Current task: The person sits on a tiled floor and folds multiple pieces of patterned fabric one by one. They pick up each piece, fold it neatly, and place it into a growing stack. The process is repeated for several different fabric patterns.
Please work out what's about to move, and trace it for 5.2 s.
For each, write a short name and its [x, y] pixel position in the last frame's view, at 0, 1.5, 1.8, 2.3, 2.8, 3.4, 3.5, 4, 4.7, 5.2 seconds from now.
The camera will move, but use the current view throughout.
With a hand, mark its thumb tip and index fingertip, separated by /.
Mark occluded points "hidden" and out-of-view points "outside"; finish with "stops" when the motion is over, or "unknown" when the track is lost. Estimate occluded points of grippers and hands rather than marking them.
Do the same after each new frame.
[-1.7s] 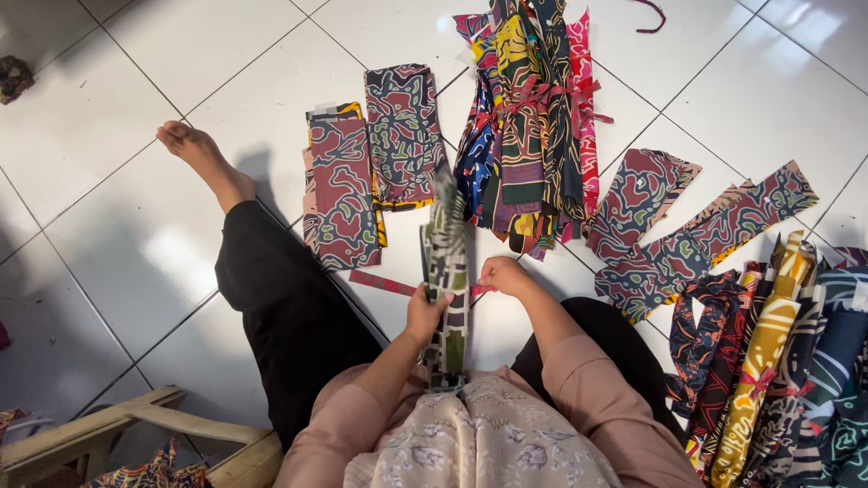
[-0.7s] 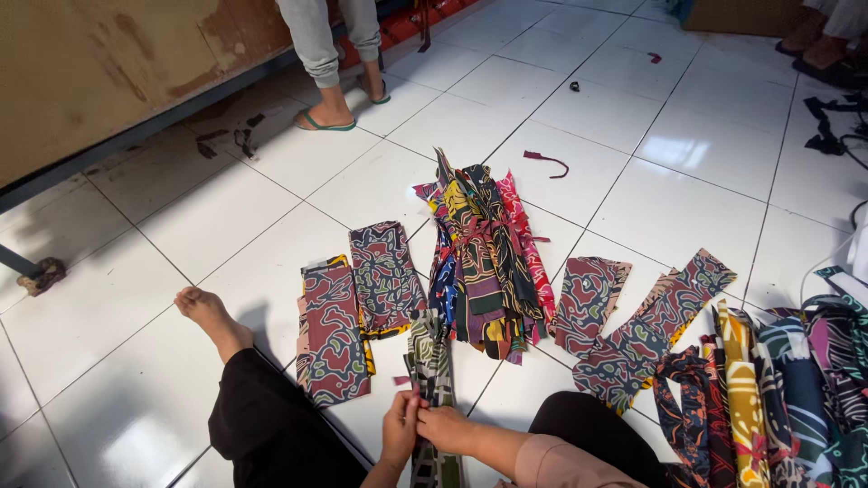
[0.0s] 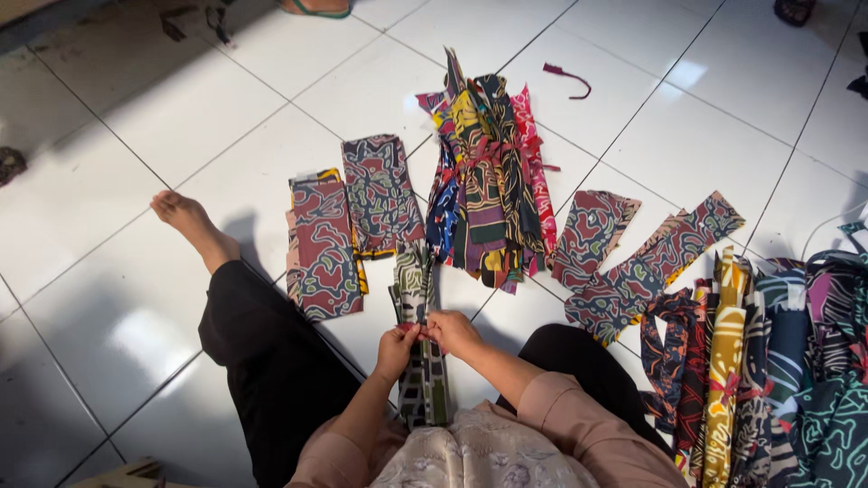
red fabric tie strip: [415, 331] [415, 340] [413, 343] [418, 342] [425, 347] [411, 335] [414, 336] [424, 342] stops
left hand: [420, 326]/[424, 335] [394, 342]/[397, 342] [393, 338]/[396, 344] [414, 342]/[414, 340] [424, 351]/[420, 352] [420, 358]/[399, 326] [417, 359]/[401, 320] [425, 358]/[418, 345] [427, 359]/[421, 357] [416, 367]/[411, 361]
right hand: [433, 330]/[434, 331] [448, 338]/[441, 333] [450, 336]/[447, 334] [458, 346]/[459, 349] [438, 348]/[424, 335] [429, 352]/[425, 353] [428, 356]/[422, 354] [426, 354]/[425, 354] [428, 352]/[427, 357] [440, 340]/[438, 339]

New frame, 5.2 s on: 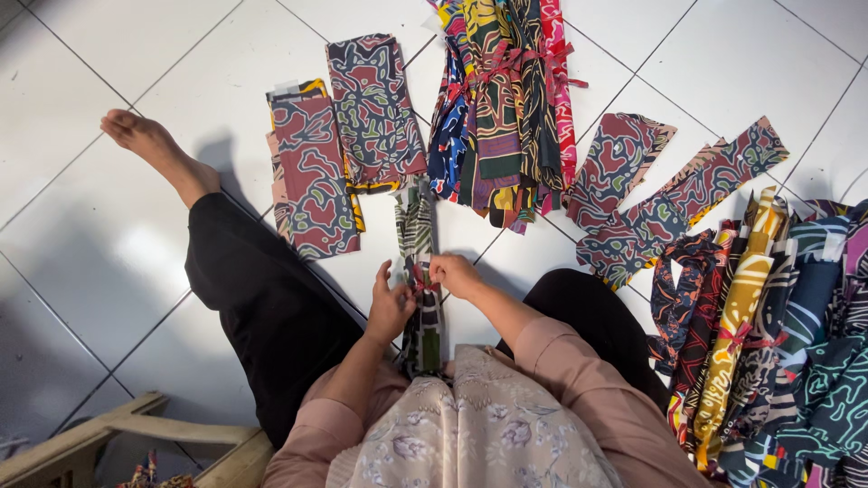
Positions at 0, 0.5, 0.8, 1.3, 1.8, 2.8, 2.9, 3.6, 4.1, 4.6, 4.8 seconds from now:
green and white patterned fabric bundle: [419, 277] [434, 218] [518, 85] [525, 100] stops
red fabric tie strip: [422, 278] [433, 209] [524, 74] [536, 73] stops
wide maroon and navy fabric piece: [374, 110] [374, 110] [374, 110] [367, 97] [385, 95] [455, 262] stops
rectangular maroon patterned fabric piece: [313, 175] [313, 175] [313, 175] [313, 175] [313, 175] [357, 205] [376, 218] [426, 269] [418, 259] stops
left hand: [410, 305]/[406, 300] [388, 266]/[391, 253] [392, 265]/[392, 257] [389, 260]/[390, 253] [385, 262]/[387, 255] [387, 257]/[373, 244] [370, 256]/[342, 243] [412, 308]/[384, 288] [435, 333]/[419, 292] [427, 332]/[413, 289] [434, 336]/[418, 294]
right hand: [436, 278]/[434, 277] [452, 233]/[457, 195] [515, 114]/[534, 73] [341, 167]/[360, 144] [410, 117]/[400, 105] [373, 221]/[361, 186] [388, 219]/[379, 186] [453, 288]/[459, 280] [550, 200]/[548, 204] [573, 199]/[597, 189] [598, 186]/[606, 186]

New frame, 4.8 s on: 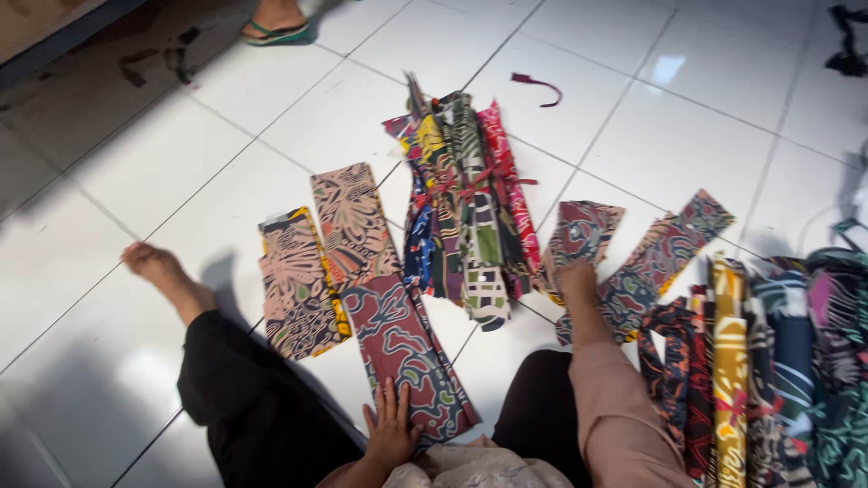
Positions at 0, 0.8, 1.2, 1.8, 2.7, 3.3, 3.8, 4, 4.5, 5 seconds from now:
small maroon patterned fabric piece: [580, 237] [378, 289] [419, 420] hidden hidden hidden hidden hidden hidden hidden
long maroon patterned fabric piece: [654, 260] [654, 260] [654, 260] [653, 279] [662, 260] [661, 264] [670, 259] [668, 261] [662, 262] [666, 253]
left hand: [423, 429]/[405, 385] [370, 379]/[385, 373] [391, 389]/[386, 370] [389, 388]/[388, 371] [382, 383]/[383, 371] [386, 386]/[387, 374] [385, 386]/[387, 374] [385, 386]/[386, 374] [386, 384]/[387, 372] [553, 334]/[552, 325]
right hand: [566, 262]/[574, 261] [415, 327]/[407, 310] [399, 423]/[395, 391] [647, 294]/[666, 282] [599, 338]/[599, 326] [603, 324]/[603, 326] [602, 325]/[602, 321] [604, 325]/[606, 327] [629, 311]/[625, 315] [631, 301]/[633, 307]

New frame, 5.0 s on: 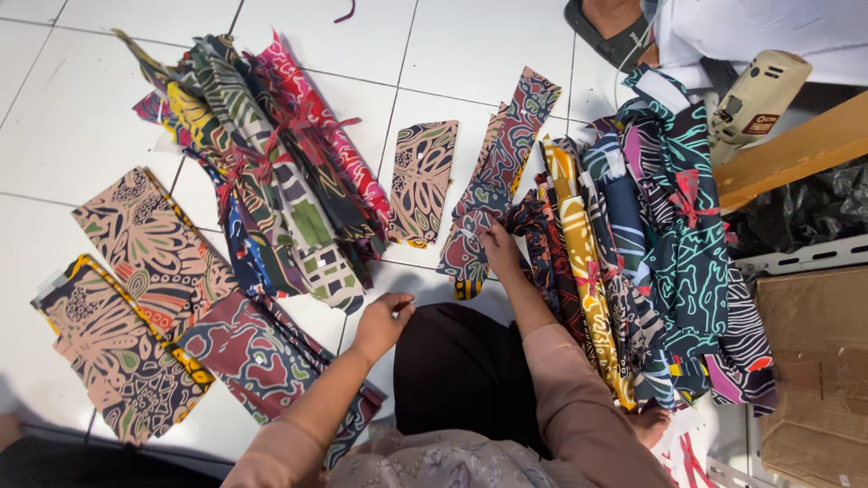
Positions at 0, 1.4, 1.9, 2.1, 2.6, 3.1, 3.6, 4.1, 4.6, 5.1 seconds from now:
long maroon patterned fabric piece: [498, 174] [501, 166] [458, 239] [342, 367] [252, 401] [272, 394] [284, 400] [258, 400] [259, 395] [265, 386]
left hand: [414, 305]/[412, 295] [463, 241]/[464, 234] [385, 240]/[436, 245] [300, 295]/[326, 275] [250, 357]/[246, 350] [266, 358]/[238, 347] [295, 390]/[278, 400] [287, 386]/[261, 382] [282, 385]/[254, 387] [284, 377]/[255, 384]
right hand: [481, 233]/[486, 237] [509, 230]/[495, 249] [471, 233]/[466, 221] [386, 367]/[367, 351] [315, 410]/[312, 404] [340, 409]/[346, 404] [337, 396]/[337, 375] [340, 397]/[335, 378] [616, 302]/[611, 301] [575, 332]/[572, 330]

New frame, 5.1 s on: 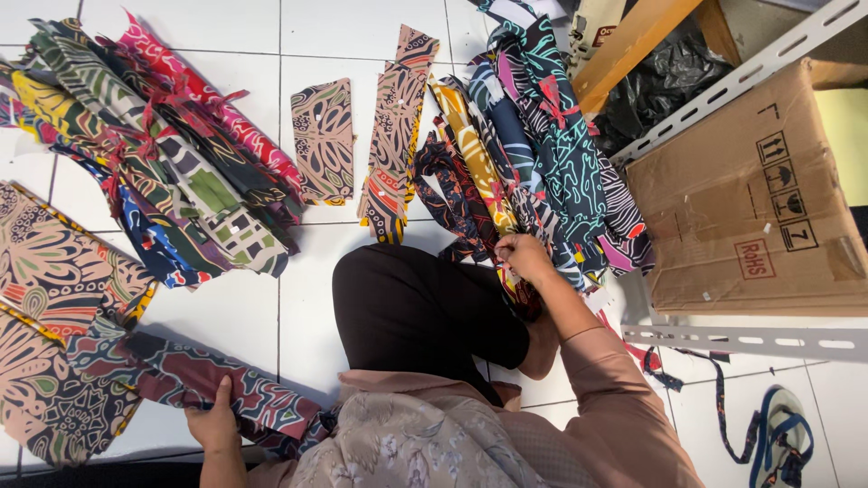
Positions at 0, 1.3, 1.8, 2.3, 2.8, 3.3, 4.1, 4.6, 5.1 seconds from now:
long maroon patterned fabric piece: [203, 382] [198, 397] [180, 446] [200, 470] [197, 397] [224, 386] [218, 400] [247, 383] [226, 398]
dark patterned fabric tie strip: [499, 258] [457, 192] [183, 368] [248, 387] [238, 369] [214, 418] [216, 395] [257, 366] [218, 383]
left hand: [227, 372]/[199, 388] [220, 394]/[198, 398] [187, 456]/[182, 423] [164, 463]/[145, 472] [199, 390]/[167, 393] [263, 404]/[257, 411] [237, 384]/[231, 370] [249, 363]/[246, 365] [235, 377]/[243, 378]
right hand: [498, 251]/[496, 250] [466, 173]/[462, 175] [238, 390]/[243, 393] [266, 374]/[261, 368] [261, 358]/[266, 353] [243, 405]/[226, 413] [214, 391]/[210, 385] [283, 404]/[293, 390] [236, 374]/[205, 372]

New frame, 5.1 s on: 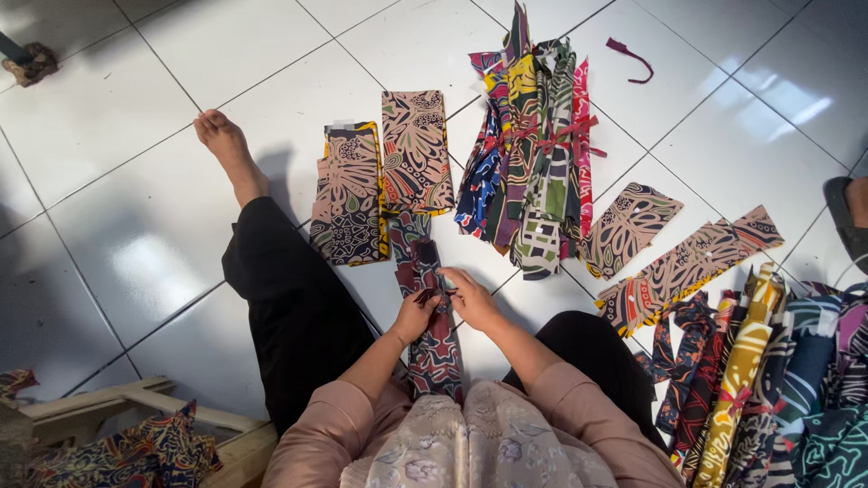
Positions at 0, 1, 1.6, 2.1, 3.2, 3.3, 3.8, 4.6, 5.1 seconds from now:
dark patterned fabric tie strip: [434, 291] [434, 305] [436, 304] [450, 307] [437, 311] [434, 310] [446, 305] [431, 303] [436, 299]
left hand: [439, 299]/[439, 304] [434, 298]/[436, 302] [414, 299]/[418, 302] [433, 300]/[428, 298] [436, 313]/[438, 309] [435, 304]/[434, 313] [431, 312]/[433, 309] [437, 305]/[432, 292] [431, 303]/[436, 293]
right hand: [455, 300]/[444, 280] [447, 314]/[444, 302] [463, 307]/[470, 303] [456, 307]/[464, 311] [441, 316]/[434, 301] [442, 319]/[432, 295] [450, 297]/[449, 294] [435, 311]/[439, 297] [446, 304]/[446, 295]

